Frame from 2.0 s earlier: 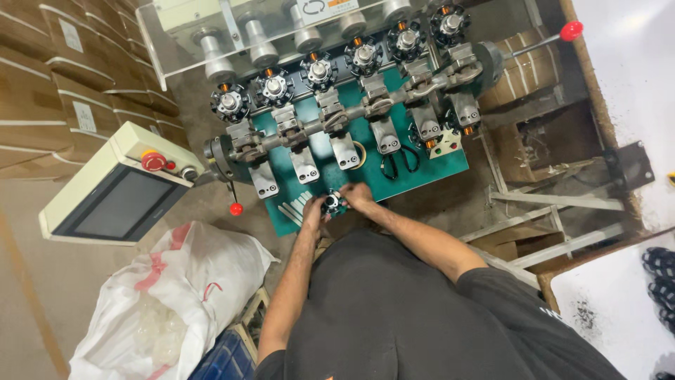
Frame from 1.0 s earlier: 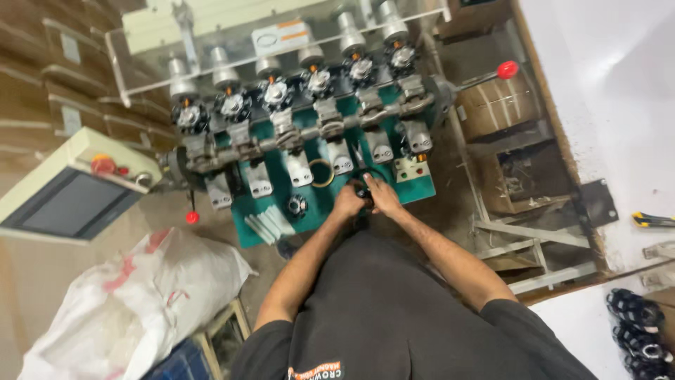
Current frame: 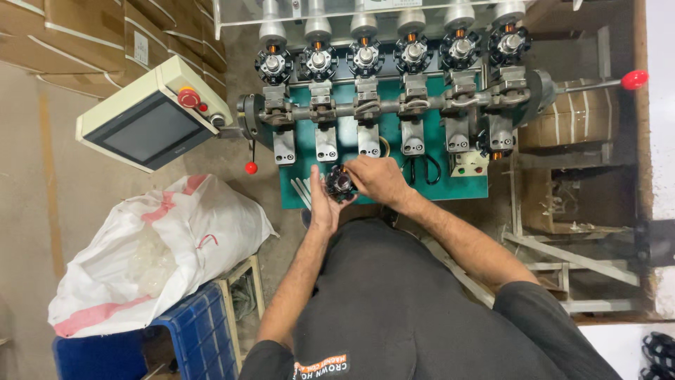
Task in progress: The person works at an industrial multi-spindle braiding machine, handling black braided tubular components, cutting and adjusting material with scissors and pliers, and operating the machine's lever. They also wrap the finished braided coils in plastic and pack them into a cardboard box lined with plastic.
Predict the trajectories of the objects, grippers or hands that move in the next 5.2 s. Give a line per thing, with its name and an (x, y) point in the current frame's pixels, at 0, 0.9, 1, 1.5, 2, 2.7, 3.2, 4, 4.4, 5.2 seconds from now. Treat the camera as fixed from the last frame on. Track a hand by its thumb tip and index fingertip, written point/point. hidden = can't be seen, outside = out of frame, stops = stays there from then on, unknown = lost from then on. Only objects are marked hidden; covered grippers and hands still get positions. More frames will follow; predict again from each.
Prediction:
black stator with copper coil: (340, 185) (294, 218) (299, 219) (325, 207) (340, 207) (351, 171) stops
black stator with copper coil: hidden hidden hidden hidden hidden hidden hidden (435, 197) (384, 189) (341, 188)
white tape strip: hidden (324, 186) (313, 185) (334, 196) (339, 207) hidden hidden hidden hidden hidden
left hand: (321, 172)/(339, 170) (296, 214)/(291, 204) (301, 222)/(294, 202) (322, 202)/(328, 189) (339, 217)/(343, 183) (338, 182)/(343, 184) (424, 172)/(426, 175) (437, 202)/(443, 182) (383, 175)/(388, 177) (333, 171)/(353, 178)
right hand: (347, 175)/(348, 169) (327, 187)/(327, 191) (322, 187)/(320, 191) (345, 194)/(349, 198) (351, 215)/(351, 203) (361, 178)/(360, 177) (513, 168)/(505, 165) (434, 173)/(434, 194) (407, 187)/(405, 185) (369, 190)/(364, 184)

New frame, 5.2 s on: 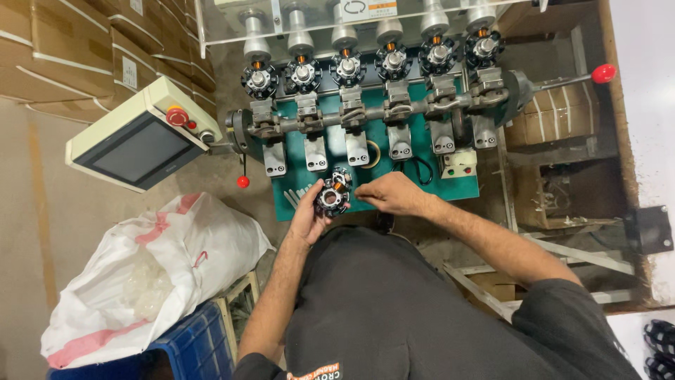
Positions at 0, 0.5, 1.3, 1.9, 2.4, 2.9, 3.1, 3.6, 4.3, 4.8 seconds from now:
black stator with copper coil: (332, 197) (322, 191) (302, 235) (322, 217) (341, 209) (345, 179) (343, 171) (371, 197) outside hidden
white tape strip: hidden hidden (317, 200) (329, 206) (342, 208) hidden hidden hidden hidden hidden
left hand: (323, 181)/(343, 187) (323, 188)/(321, 181) (306, 232)/(302, 226) (320, 212)/(325, 199) (339, 220)/(340, 191) (349, 176)/(339, 169) (346, 163)/(342, 158) (355, 191)/(358, 193) (392, 204)/(388, 204) (366, 216)/(365, 222)
right hand: (360, 197)/(355, 192) (337, 220)/(334, 217) (324, 199)/(328, 205) (340, 202)/(347, 204) (349, 217)/(349, 202) (346, 182)/(354, 182) (338, 171)/(348, 182) (370, 182)/(367, 190) outside (631, 306)/(624, 298)

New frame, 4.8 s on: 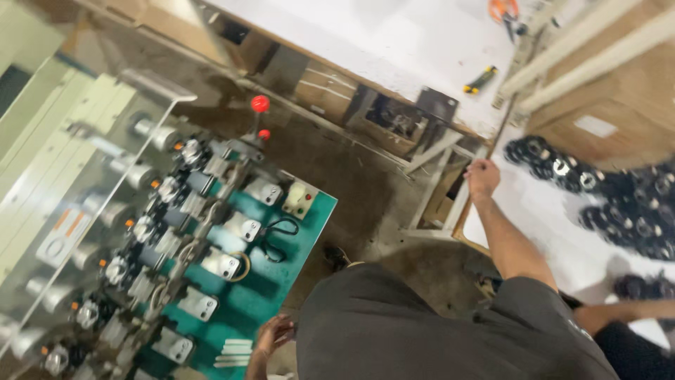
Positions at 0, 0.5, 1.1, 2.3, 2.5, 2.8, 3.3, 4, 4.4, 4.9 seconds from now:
left hand: (283, 308)/(291, 309) outside outside outside outside outside outside outside outside outside
right hand: (475, 161)/(468, 160) (249, 322)/(247, 324) outside outside outside outside outside outside outside outside

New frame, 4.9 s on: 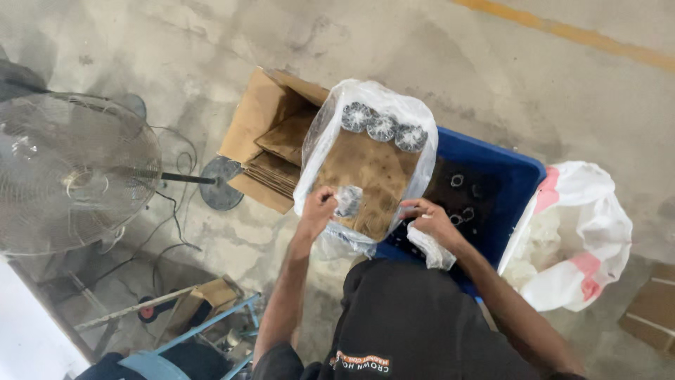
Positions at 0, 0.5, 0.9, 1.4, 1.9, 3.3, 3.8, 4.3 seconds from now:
plastic-wrapped black stator core: (347, 201) (433, 202) hidden hidden hidden hidden hidden hidden
plastic-wrapped black stator core: (410, 138) (410, 138) (410, 138) (417, 135) (429, 173) hidden hidden hidden
plastic-wrapped black stator core: (382, 128) (382, 128) (382, 128) (382, 128) (382, 128) (382, 128) (387, 127) (416, 202)
bunch of clear plastic wrappers: (430, 246) (462, 241) (450, 240) (466, 244) (458, 237) (463, 263) (463, 262) (448, 248)
left hand: (336, 200)/(338, 200) (436, 223)/(435, 219) (408, 226)/(408, 224) (420, 131)/(416, 129) (421, 153)/(422, 155) (384, 144)/(380, 143) (397, 125)/(384, 131) (399, 169)/(397, 173)
right hand: (416, 224)/(406, 206) (456, 208)/(447, 213) (451, 222)/(453, 219) (457, 209)/(452, 220) (452, 205)/(440, 195) (448, 241)/(455, 241) (447, 242)/(444, 227) (426, 205)/(414, 203)

